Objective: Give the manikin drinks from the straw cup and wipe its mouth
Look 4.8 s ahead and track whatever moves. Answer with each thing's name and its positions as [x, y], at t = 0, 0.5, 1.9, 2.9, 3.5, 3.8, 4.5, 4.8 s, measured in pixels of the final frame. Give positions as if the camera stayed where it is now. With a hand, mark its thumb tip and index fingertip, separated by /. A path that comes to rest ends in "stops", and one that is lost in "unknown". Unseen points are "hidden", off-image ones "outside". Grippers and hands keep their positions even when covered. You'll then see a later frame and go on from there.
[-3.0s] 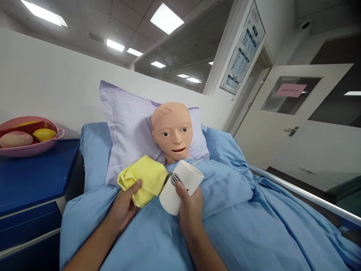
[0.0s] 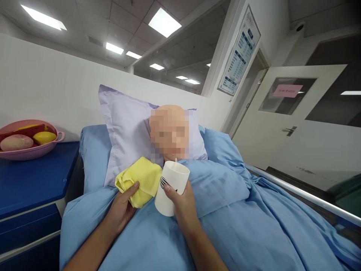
white cup with straw: [171, 188] [184, 186] [189, 184] [187, 184] [187, 184] [186, 185] [186, 184] [182, 186]
yellow cloth: [139, 181] [130, 152] [170, 156] [169, 155] [170, 154] [167, 157] [164, 157] [157, 162]
left hand: [140, 182]/[141, 172] [141, 154]/[133, 149] [172, 169]/[180, 163] [175, 171]/[183, 166] [177, 169]/[190, 160] [175, 171]/[188, 164] [172, 171]/[181, 164] [157, 158]/[159, 151]
right hand: [164, 184]/[170, 171] [179, 177]/[187, 172] [191, 173]/[191, 167] [189, 174]/[190, 167] [189, 174]/[189, 167] [188, 174]/[189, 167] [185, 175]/[188, 168] [176, 179]/[182, 171]

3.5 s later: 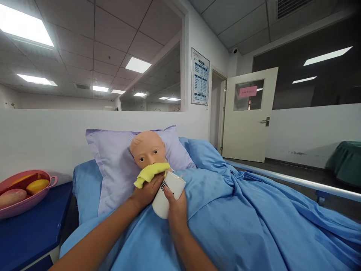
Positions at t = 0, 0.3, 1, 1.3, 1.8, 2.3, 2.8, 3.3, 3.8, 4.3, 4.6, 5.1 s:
white cup with straw: [168, 195] [168, 196] [167, 195] [164, 198] [156, 204] [155, 205] [157, 202] stops
yellow cloth: [151, 172] [147, 175] [146, 177] [140, 182] [138, 194] stops
left hand: [160, 184]/[167, 174] [156, 185]/[164, 177] [156, 186]/[162, 179] [139, 179]/[140, 172] [134, 187]/[142, 183] [136, 190]/[141, 184] stops
right hand: [165, 185]/[171, 180] [164, 186]/[170, 180] [163, 187]/[170, 181] [156, 192]/[165, 185] [146, 205]/[155, 191] [145, 206]/[154, 191] [149, 200]/[155, 188] [151, 196]/[156, 187] [153, 193]/[156, 185] [153, 194]/[157, 183] [153, 193]/[157, 182] [155, 191]/[158, 181]

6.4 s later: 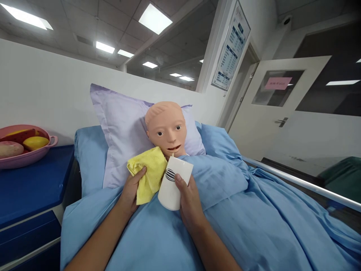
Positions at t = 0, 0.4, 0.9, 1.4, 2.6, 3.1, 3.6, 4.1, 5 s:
white cup with straw: [175, 183] [175, 183] [175, 184] [176, 185] hidden hidden [188, 180] stops
yellow cloth: [147, 173] [147, 173] [147, 174] [141, 177] hidden hidden [164, 156] [165, 148] [166, 148]
left hand: [148, 168]/[151, 162] [148, 168]/[151, 162] [148, 168]/[151, 162] [142, 167]/[142, 163] unknown

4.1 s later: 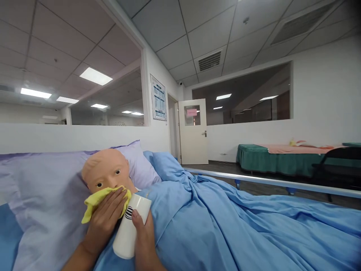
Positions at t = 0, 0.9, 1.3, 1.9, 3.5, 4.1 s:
white cup with straw: [132, 226] [132, 228] [131, 227] [131, 228] [76, 235] outside
yellow cloth: [105, 200] [106, 200] [113, 201] [106, 208] hidden hidden
left hand: [120, 206]/[129, 195] [122, 208]/[131, 199] [104, 206]/[115, 193] [118, 218]/[128, 207] unknown
right hand: [134, 211]/[135, 201] [135, 209]/[135, 203] [133, 211]/[133, 204] [132, 211]/[133, 204] [30, 252]/[54, 229] unknown

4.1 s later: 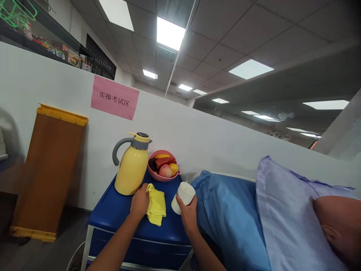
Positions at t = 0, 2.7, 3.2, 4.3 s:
white cup with straw: [183, 198] [181, 192] [179, 194] outside
yellow thermos jug with gray handle: [132, 166] [132, 166] [133, 167] outside
left hand: [146, 192]/[148, 187] [87, 211]/[90, 201] [130, 142]/[124, 145] unknown
right hand: [178, 194]/[187, 191] [180, 202]/[194, 195] [174, 191]/[183, 188] outside

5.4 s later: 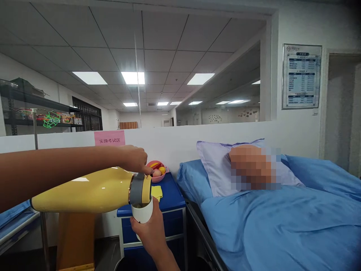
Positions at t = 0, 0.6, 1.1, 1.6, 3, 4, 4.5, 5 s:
white cup with straw: [143, 216] [136, 218] [137, 218] [162, 231] hidden [295, 213] [284, 200] [281, 198]
yellow cloth: [157, 193] [157, 193] [157, 193] [157, 193] [162, 194] [240, 205] [249, 201] [249, 203]
yellow thermos jug with gray handle: [96, 190] [88, 194] [90, 199] hidden [135, 175] hidden hidden hidden
left hand: [155, 174]/[135, 171] [148, 178]/[130, 173] [139, 173]/[124, 174] unknown
right hand: [135, 219]/[143, 201] [127, 223]/[137, 204] [129, 226]/[139, 207] [158, 233]/[164, 220] unknown

